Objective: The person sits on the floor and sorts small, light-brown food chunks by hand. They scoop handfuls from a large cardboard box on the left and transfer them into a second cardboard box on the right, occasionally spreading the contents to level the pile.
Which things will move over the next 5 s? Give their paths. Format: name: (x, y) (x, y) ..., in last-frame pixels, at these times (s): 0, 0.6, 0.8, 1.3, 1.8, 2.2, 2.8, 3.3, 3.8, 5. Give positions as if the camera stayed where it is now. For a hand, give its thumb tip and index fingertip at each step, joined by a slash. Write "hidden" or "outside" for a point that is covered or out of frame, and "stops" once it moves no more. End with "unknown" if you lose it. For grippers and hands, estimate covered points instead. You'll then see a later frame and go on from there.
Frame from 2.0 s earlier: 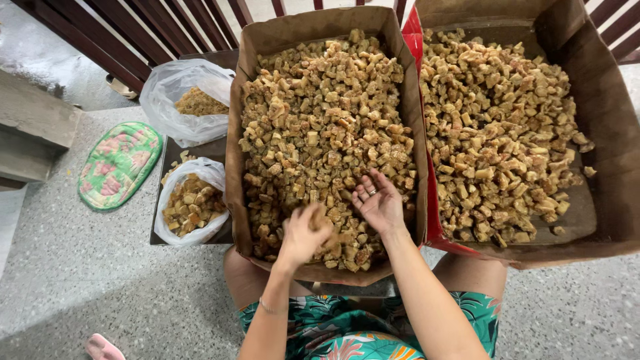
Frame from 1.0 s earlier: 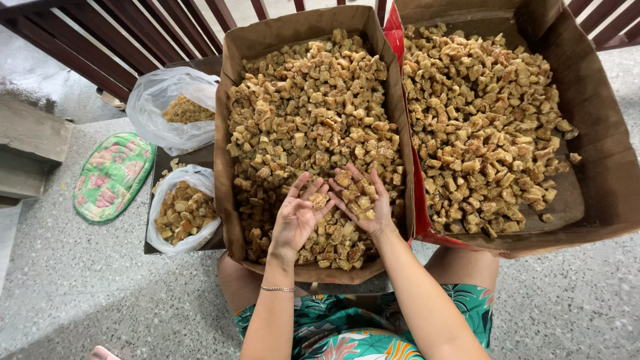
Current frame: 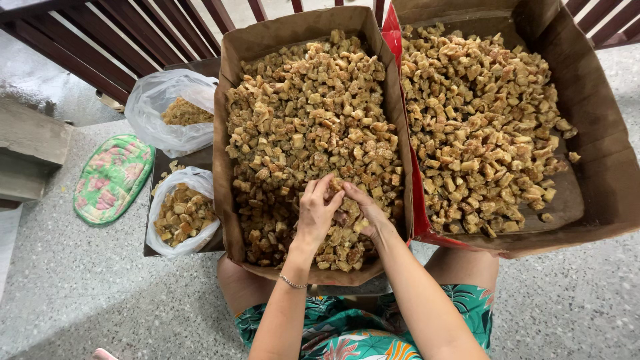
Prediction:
handful of light-brown food chunks: (348, 207) (353, 202) (351, 202) (356, 199) (357, 190) (346, 201) (348, 201) (353, 191) (364, 196) (502, 126)
left hand: (342, 194)/(333, 174) (338, 192)/(331, 178) (330, 185)/(331, 183) (330, 187)/(335, 183) (347, 199)/(348, 195) (332, 187)/(335, 187) (330, 188)/(332, 184) (329, 186)/(331, 177) (355, 181)/(368, 176) (335, 245)/(335, 226)
right hand: (347, 184)/(338, 183) (358, 176)/(340, 179) (357, 177)/(342, 178) (373, 170)/(349, 167) (377, 172)/(356, 169) (355, 179)/(345, 184) (353, 186)/(344, 176) (380, 172)/(346, 165) (384, 177)/(349, 176) (559, 94)/(526, 113)

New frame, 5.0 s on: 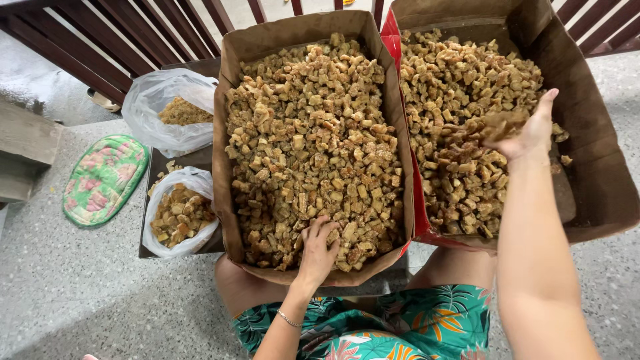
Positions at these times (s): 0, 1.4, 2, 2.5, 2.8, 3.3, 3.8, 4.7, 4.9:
handful of light-brown food chunks: hidden (349, 196) (355, 200) (342, 203) (343, 196) (374, 191) (355, 188) (365, 188) (362, 189)
left hand: (336, 243)/(336, 224) (331, 193)/(333, 185) (325, 197)/(327, 181) (332, 195)/(334, 185) (329, 197)/(325, 185) (353, 222)/(349, 209) (326, 192)/(331, 177) (328, 242)/(324, 215) (322, 225)/(321, 204)
right hand: (556, 94)/(523, 113) (367, 175)/(342, 177) (359, 180)/(349, 184) (341, 195)/(334, 188) (340, 195)/(342, 191) (390, 171)/(376, 174) (372, 167)/(351, 168) (383, 169)/(368, 168) (381, 169)/(363, 165)

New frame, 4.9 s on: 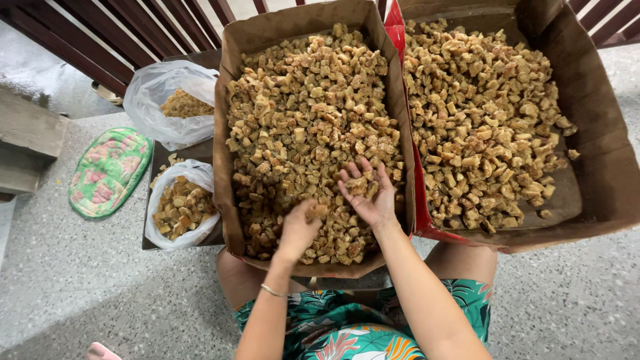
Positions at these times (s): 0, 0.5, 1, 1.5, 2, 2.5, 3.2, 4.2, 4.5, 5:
handful of light-brown food chunks: (362, 185) (357, 191) (352, 196) (352, 198) (355, 192) (349, 195) (361, 187) (429, 159) hidden hidden
left hand: (321, 222)/(320, 200) (334, 181)/(335, 171) (316, 176)/(330, 170) (330, 176)/(333, 164) (300, 174)/(315, 174) (326, 163)/(339, 162) (319, 225)/(317, 212) (334, 207)/(327, 184) (353, 218)/(356, 199) (347, 262)/(348, 233)
right hand: (382, 164)/(363, 161) (379, 166)/(354, 164) (374, 167)/(341, 165) (366, 168)/(342, 167) (366, 170)/(342, 166) (361, 174)/(337, 173) (377, 169)/(358, 158) (441, 138)/(437, 130) (482, 121)/(502, 107) (384, 158)/(383, 153)

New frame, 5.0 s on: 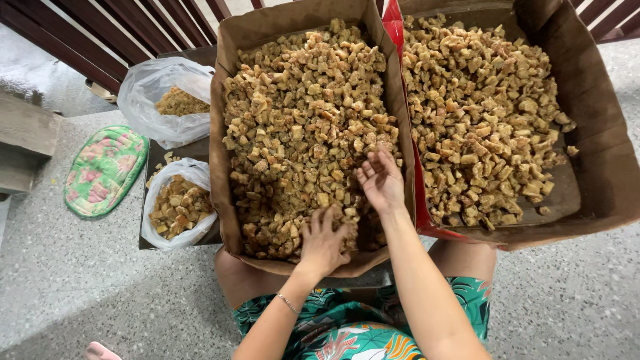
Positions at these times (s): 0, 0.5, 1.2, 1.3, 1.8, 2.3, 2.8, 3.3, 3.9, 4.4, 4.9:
handful of light-brown food chunks: hidden hidden hidden (320, 185) (343, 186) (342, 181) (345, 182) (352, 186) (360, 183) (357, 185) (348, 188)
left hand: (345, 257)/(346, 228) (322, 213)/(306, 191) (310, 197)/(313, 194) (315, 185)/(320, 180) (324, 164)/(332, 153) (300, 173)/(295, 154) (325, 172)/(333, 161) (338, 169)/(343, 151) (317, 220)/(320, 205) (298, 192)/(305, 179) (340, 175)/(346, 161)
right hand: (382, 153)/(381, 148) (374, 161)/(369, 156) (370, 162)/(359, 156) (371, 162)/(352, 158) (370, 159)/(334, 159) (368, 162)/(338, 159) (371, 162)/(341, 160) (369, 163)/(347, 160) (379, 161)/(357, 155) (363, 168)/(343, 158) (361, 165)/(340, 165)

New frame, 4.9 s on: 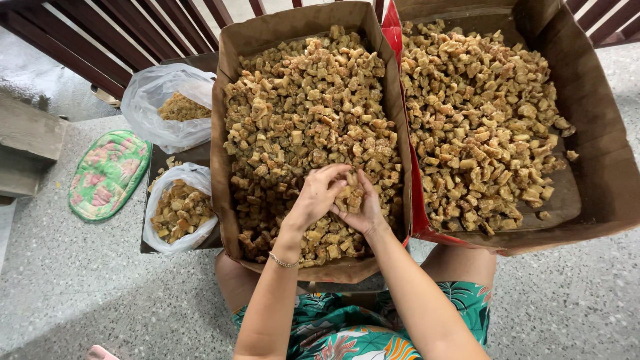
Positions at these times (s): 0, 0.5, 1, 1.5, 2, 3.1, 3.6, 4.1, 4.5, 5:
handful of light-brown food chunks: (349, 194) (368, 181) (365, 185) (357, 188) (359, 186) (348, 190) (344, 197) (418, 155) (483, 131) hidden
left hand: (340, 181)/(347, 167) (324, 232)/(335, 225) (319, 223)/(322, 215) (318, 199)/(317, 183) (319, 243)/(315, 231) (322, 174)/(328, 161) (334, 169)/(346, 155) (314, 212)/(317, 199) (355, 225)/(356, 204) (321, 225)/(318, 198)
right hand: (362, 171)/(341, 171) (388, 165)/(370, 159) (388, 165)/(362, 159) (378, 167)/(352, 164) (380, 166)/(358, 161) (364, 170)/(348, 165) (356, 174)/(341, 172) (439, 140)/(426, 135) (537, 100)/(543, 94) (388, 150)/(381, 150)

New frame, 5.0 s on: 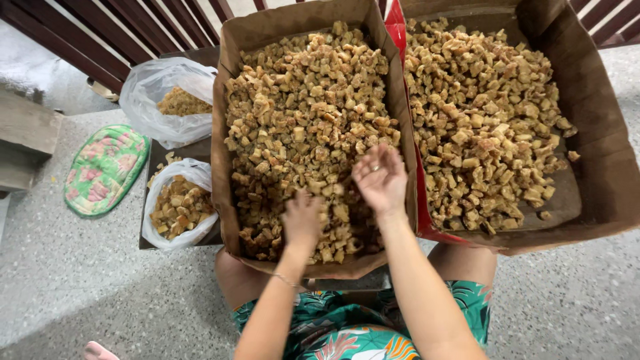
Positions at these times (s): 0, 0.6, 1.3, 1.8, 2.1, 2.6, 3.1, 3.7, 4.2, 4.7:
left hand: (324, 223)/(321, 196) (347, 190)/(343, 171) (311, 160)/(328, 159) (316, 173)/(319, 165) (315, 252)/(296, 222) (309, 255)/(311, 231) (319, 213)/(326, 202) (340, 175)/(356, 157) (347, 230)/(345, 209) (306, 237)/(307, 221)
right hand: (393, 149)/(386, 148) (371, 170)/(340, 165) (372, 170)/(335, 168) (362, 173)/(337, 172) (350, 180)/(342, 172) (369, 176)/(350, 166) (369, 174)/(344, 165) (366, 178)/(344, 170) (372, 173)/(352, 161) (373, 173)/(356, 160)

